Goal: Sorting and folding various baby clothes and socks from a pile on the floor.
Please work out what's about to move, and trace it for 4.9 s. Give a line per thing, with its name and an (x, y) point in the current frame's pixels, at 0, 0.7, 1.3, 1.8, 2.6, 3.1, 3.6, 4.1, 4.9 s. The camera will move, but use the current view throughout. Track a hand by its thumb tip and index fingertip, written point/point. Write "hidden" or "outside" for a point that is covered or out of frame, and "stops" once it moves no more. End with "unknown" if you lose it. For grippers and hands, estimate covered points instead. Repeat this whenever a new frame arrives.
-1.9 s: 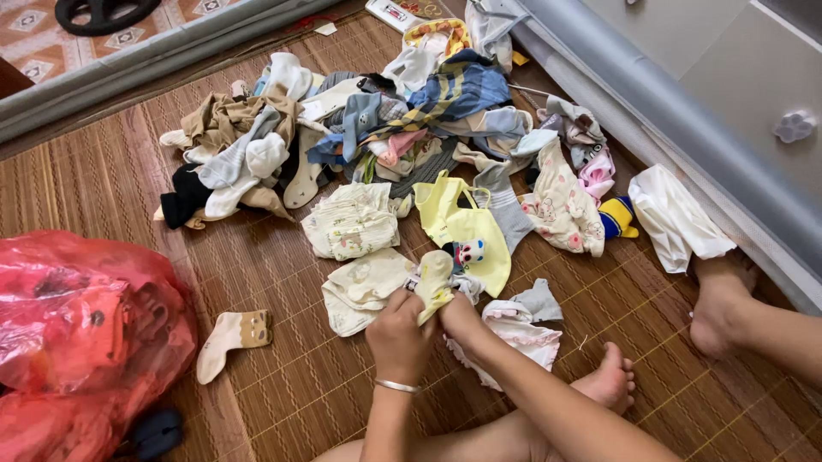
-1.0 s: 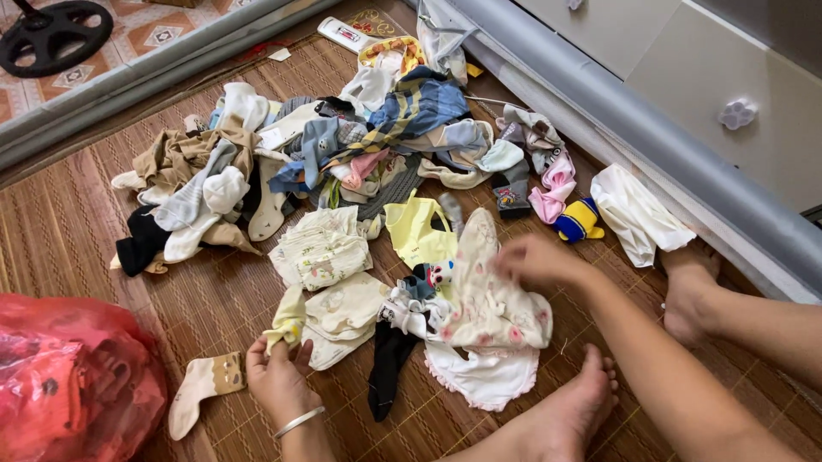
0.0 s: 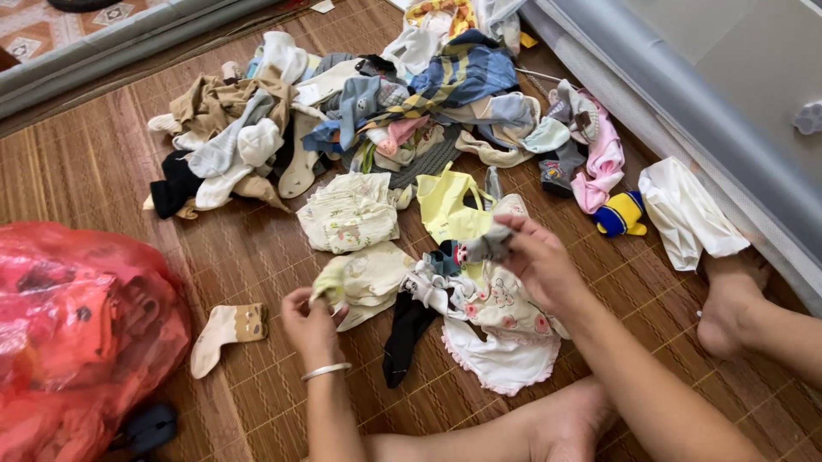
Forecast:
pale yellow sock: (330, 282) (355, 288) (359, 290) (360, 290) (378, 289) (368, 281) (368, 278) (374, 280) (369, 271)
gray sock with car print: (489, 244) (517, 247) (479, 269) stops
pale mint sock: (546, 135) (546, 135) (546, 135) (503, 173) (580, 198) (557, 226) (539, 250) stops
blue plaid cloth: (460, 77) (460, 77) (460, 77) (460, 77) (460, 77) (460, 77) (460, 77) (450, 115) (464, 128)
gray sock with red emblem: hidden hidden hidden hidden hidden hidden hidden (402, 194) (523, 185)
pink and white cloth: (398, 133) (398, 133) (398, 133) (398, 133) (398, 133) (398, 133) (398, 133) (412, 152) (428, 158)
left hand: (324, 296)/(316, 291) (344, 288)/(346, 282) (350, 291)/(352, 287) (353, 291)/(355, 288) (370, 293)/(371, 285) (362, 282)/(361, 276) (352, 281)/(355, 274) (362, 279)/(365, 277) (350, 279)/(352, 272)
right hand: (510, 234)/(502, 219) (531, 216)/(522, 223) (559, 136)/(566, 120) (515, 208)/(519, 200) (621, 194)/(623, 184) (580, 211)/(598, 197) (399, 94)/(401, 71) (422, 209)/(424, 198) (496, 245)/(507, 222)

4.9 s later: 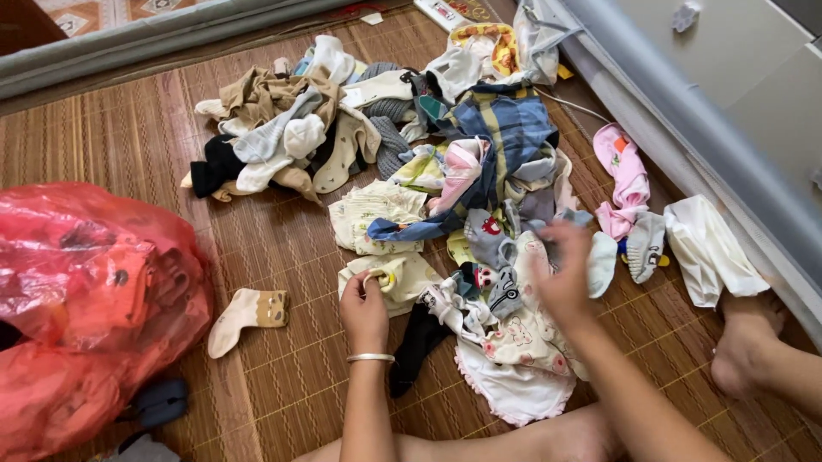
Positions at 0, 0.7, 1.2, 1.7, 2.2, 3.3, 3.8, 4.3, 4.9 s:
pale yellow sock: (388, 273) (474, 304) (545, 328) stops
cream cloth with pink flowers: (529, 331) (529, 331) (529, 331) (529, 331) (529, 331) (529, 331) (529, 331) (534, 248) (424, 281)
plain cream folded cloth: (396, 281) (396, 281) (340, 290) (323, 282) (328, 216) (364, 279) (595, 188) (441, 228) (612, 147)
folded cream cloth with green print: (376, 216) (376, 216) (376, 216) (376, 216) (371, 230) (330, 237) (567, 231) hidden hidden
blue plaid cloth: (495, 148) (495, 148) (495, 148) (495, 148) (495, 148) (495, 148) (495, 148) (468, 133) (441, 150)
black sock with white cuff: (417, 346) (468, 337) (402, 404) stops
white bib with small dots: (456, 309) (456, 309) (456, 309) (456, 309) (456, 309) (456, 309) (456, 309) (472, 314) (425, 351)
pink and white cloth: (459, 173) (459, 173) (459, 173) (459, 173) (459, 173) (459, 173) (459, 173) (398, 152) (391, 166)
left hand: (372, 278)/(373, 272) (474, 329)/(483, 309) (297, 283)/(282, 286) (316, 285)/(324, 278) (301, 289)/(308, 278) (333, 268)/(346, 254) (365, 257)/(381, 256) (357, 266)/(345, 264) (332, 274)/(312, 272)
right hand: (524, 257)/(538, 235) (492, 265)/(491, 256) (353, 279)/(364, 276) (340, 285)/(352, 240) (357, 210)/(363, 204) (388, 260)/(404, 231) (607, 201)/(611, 201) (447, 234)/(442, 237) (601, 164)/(612, 159)

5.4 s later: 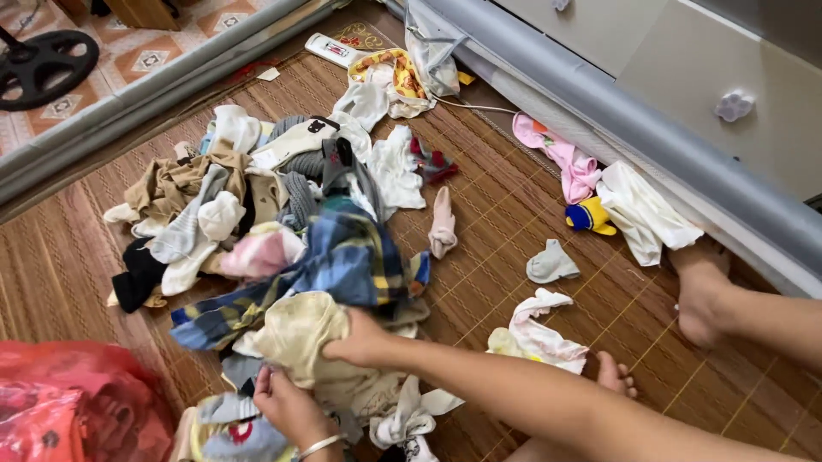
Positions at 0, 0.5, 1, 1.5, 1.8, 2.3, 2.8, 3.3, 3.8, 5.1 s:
cream cloth with pink flowers: (372, 382) (367, 375) (368, 372) (412, 334) (359, 348) (367, 349) (463, 268) (416, 329) (387, 335) (523, 177)
plain cream folded cloth: (302, 334) (514, 158) (506, 187) (506, 187) (506, 187) (506, 187) (506, 187) (506, 187) (506, 187) hidden
blue plaid cloth: (334, 263) (323, 282) stops
pink and white cloth: (259, 252) (255, 268) stops
left hand: (274, 368)/(267, 367) (307, 342)/(297, 342) (340, 356)/(339, 331) (365, 375)/(368, 367) (303, 351)/(330, 327) (302, 351)/(324, 325) (366, 335)/(404, 345) (349, 333)/(352, 334) (328, 335)/(339, 330) unknown
right hand: (319, 346)/(311, 320) (527, 175)/(561, 153) (390, 359)/(397, 342) (422, 256)/(419, 249) (423, 244)/(433, 258) (415, 320)/(399, 303) (460, 289)/(457, 286) (465, 289)/(467, 290) (437, 272)/(436, 276) (422, 261)/(422, 253)

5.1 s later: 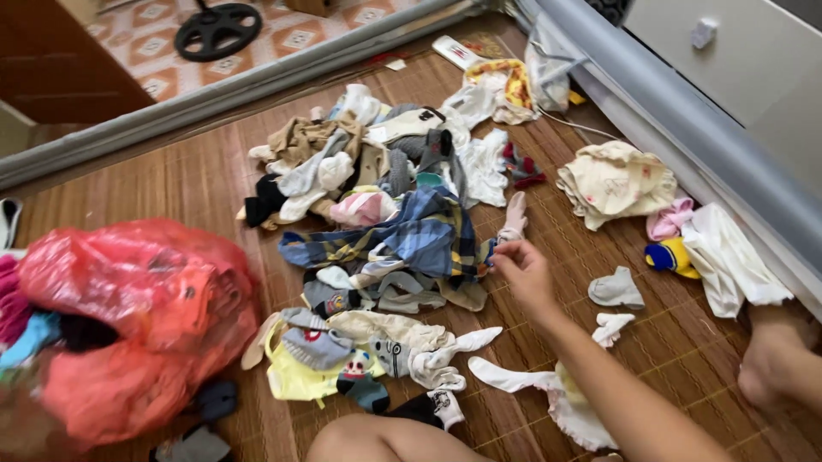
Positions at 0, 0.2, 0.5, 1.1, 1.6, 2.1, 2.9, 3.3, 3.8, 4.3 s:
cream bib with small yellow print: (392, 331) (392, 331) (392, 331) (392, 331) (398, 345) (497, 338) (534, 360) (533, 312) (500, 328) (524, 292)
right hand: (498, 256)/(500, 249) (484, 268)/(484, 263) (504, 283)/(502, 278) (487, 304)/(483, 300) (435, 349)/(432, 335) (510, 288)/(505, 295) (511, 317)/(508, 320) (571, 249)/(567, 246) (508, 314)/(525, 289) (584, 274)/(587, 252)

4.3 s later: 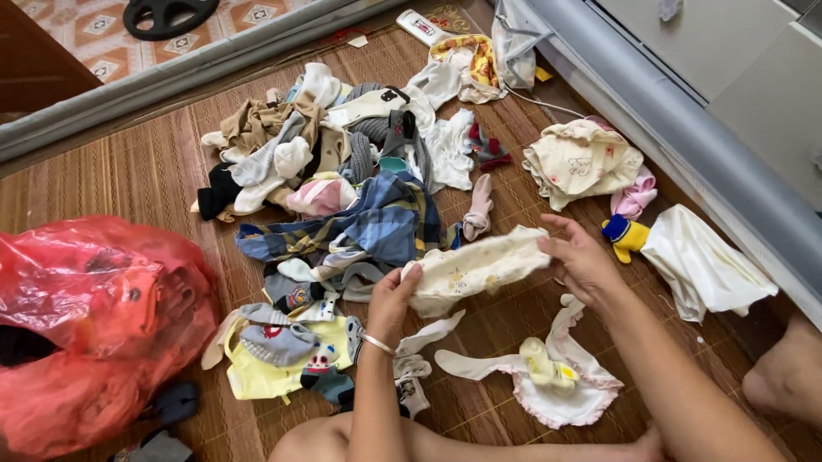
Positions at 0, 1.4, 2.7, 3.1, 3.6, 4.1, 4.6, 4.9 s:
white bib with small dots: (417, 349) (417, 349) (417, 349) (417, 349) (417, 349) (417, 349) (465, 258) (451, 276)
cream bib with small yellow print: (478, 267) (472, 285) (488, 294) (525, 238) (576, 156) stops
left hand: (416, 267)/(425, 270) (392, 256)/(401, 267) (475, 282)/(457, 250) (437, 262)/(430, 241) (341, 264)/(327, 247) (281, 282)/(289, 276) (466, 281)/(466, 267) (447, 269)/(457, 262)
right hand: (540, 243)/(544, 220) (525, 268)/(529, 273) (496, 278)/(488, 270) (557, 216)/(544, 217) (563, 172)/(572, 151) (428, 344)/(416, 328) (487, 223)/(470, 222) (469, 272)/(455, 273)

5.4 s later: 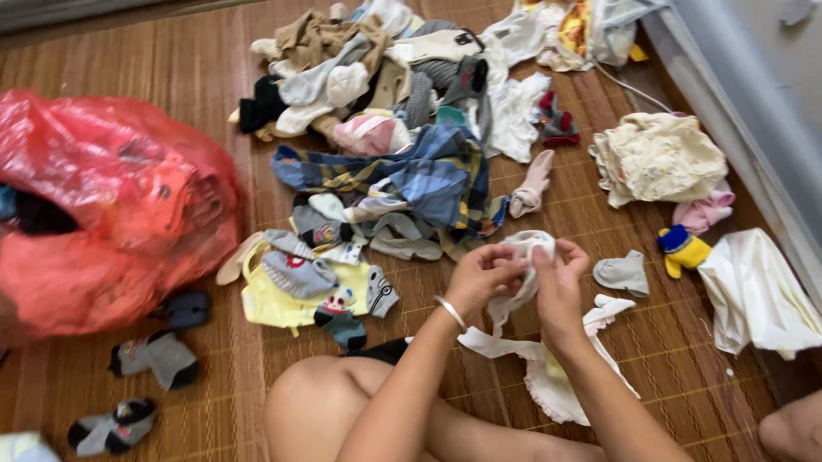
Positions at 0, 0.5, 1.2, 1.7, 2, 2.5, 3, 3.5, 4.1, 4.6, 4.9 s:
white bib with small dots: (520, 267) (496, 244) (512, 236) (513, 250) (505, 256) (529, 275) (503, 277) (521, 271) (530, 274) (529, 282) (528, 292)
left hand: (521, 264)/(520, 254) (474, 233)/(478, 233) (458, 217)/(462, 216) (465, 219)/(469, 219) (487, 238)/(472, 218) (514, 268)/(513, 254) (495, 249)/(500, 253) (518, 278)/(518, 243) (521, 261)/(514, 258) (519, 258)/(525, 256) (520, 266)/(525, 269)
right hand: (546, 250)/(557, 243) (561, 251)/(557, 249) (595, 235)/(582, 235) (574, 231)/(570, 230) (538, 255)/(545, 226) (553, 242)/(537, 244) (515, 281)/(530, 238) (538, 289)/(528, 242) (552, 264)/(531, 274) (566, 270)/(559, 254) (555, 281)/(550, 267)

